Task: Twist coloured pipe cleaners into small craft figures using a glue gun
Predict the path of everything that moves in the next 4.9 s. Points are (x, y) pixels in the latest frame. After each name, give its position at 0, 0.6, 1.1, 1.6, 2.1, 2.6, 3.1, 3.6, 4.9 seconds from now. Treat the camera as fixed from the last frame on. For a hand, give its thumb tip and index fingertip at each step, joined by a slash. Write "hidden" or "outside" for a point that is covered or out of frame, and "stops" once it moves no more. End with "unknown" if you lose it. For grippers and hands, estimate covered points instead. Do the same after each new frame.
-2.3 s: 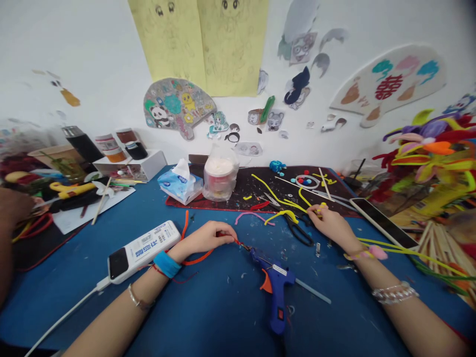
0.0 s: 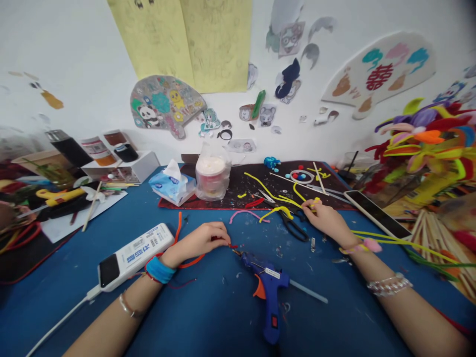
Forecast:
short red pipe cleaner piece: (233, 247) (234, 237) (234, 244) (230, 234) (232, 239) (231, 237) (234, 241) (233, 240) hidden
left hand: (229, 243)/(232, 248) (229, 235)/(231, 238) (229, 241)/(233, 244) (223, 234)/(229, 236) (228, 238)/(234, 238) (227, 236)/(230, 238) (229, 241)/(231, 244) (228, 242)/(231, 245) (229, 241)/(240, 245)

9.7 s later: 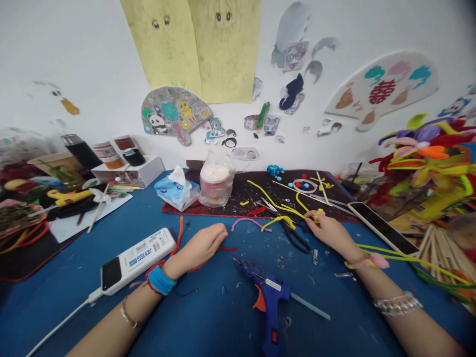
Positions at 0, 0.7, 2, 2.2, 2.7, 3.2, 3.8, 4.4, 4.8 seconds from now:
left hand: (227, 234)/(224, 242) (231, 241)/(240, 243) (235, 248)/(248, 260) (234, 246)/(247, 260) (235, 246)/(244, 260) (228, 244)/(243, 254) (237, 254)/(241, 254) (238, 241)/(236, 242) (240, 243)/(246, 239)

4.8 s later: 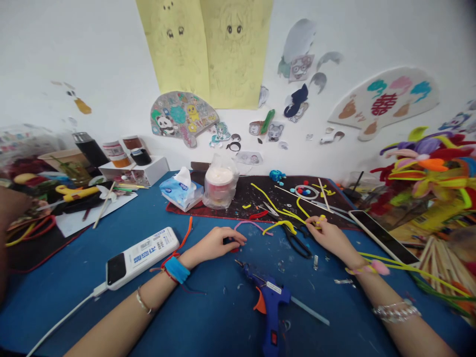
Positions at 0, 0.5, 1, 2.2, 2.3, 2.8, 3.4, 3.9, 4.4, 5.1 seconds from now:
long orange pipe cleaner: (182, 246) (182, 246) (182, 246) (182, 246) (182, 246) (182, 246) (182, 246) (182, 246) (182, 246) (198, 264)
left hand: (242, 244)/(248, 242) (237, 250)/(238, 255) (238, 252)/(240, 252) (240, 248)/(239, 253) (239, 249)/(238, 253) (236, 248)/(239, 254) (231, 251)/(238, 253) (234, 244)/(237, 247) (228, 233)/(231, 234) (230, 234)/(233, 230)

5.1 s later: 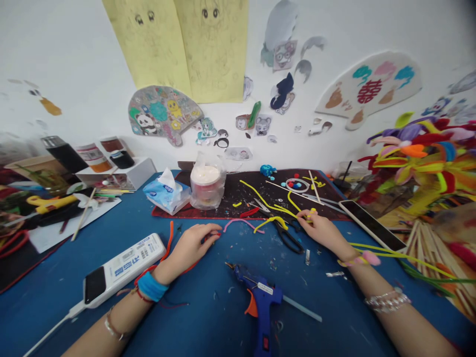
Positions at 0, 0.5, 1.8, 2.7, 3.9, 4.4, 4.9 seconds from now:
long orange pipe cleaner: (186, 271) (184, 273) (184, 282) (181, 239) (198, 226) (190, 227) (183, 237)
left hand: (218, 237)/(221, 232) (219, 238)/(220, 235) (212, 231)/(212, 223) (212, 238)/(218, 237) (215, 234)/(211, 238) (213, 227)/(212, 237) (219, 232)/(218, 242)

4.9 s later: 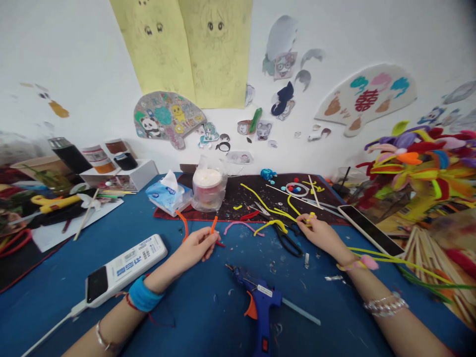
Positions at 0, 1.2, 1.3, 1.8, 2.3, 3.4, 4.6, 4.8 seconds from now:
long orange pipe cleaner: (185, 238) (188, 270) (188, 270) (193, 276) (174, 264) (170, 253) (179, 231) (190, 231)
curled yellow pipe cleaner: (292, 206) (291, 207) (291, 207) (291, 207) (291, 207) (291, 206) (293, 205) (262, 236)
left hand: (221, 233)/(219, 243) (226, 247)/(220, 246) (225, 244)/(220, 245) (213, 240)/(211, 244) (214, 237)/(209, 241) (207, 251)/(220, 246) (214, 241)/(221, 233) (225, 251)/(236, 238)
right hand: (300, 223)/(298, 224) (299, 223)/(298, 224) (299, 223)/(298, 224) (299, 224)/(298, 223) (299, 224)/(297, 224) (299, 223)/(297, 223) (302, 215)/(292, 213) (267, 247)/(256, 243)

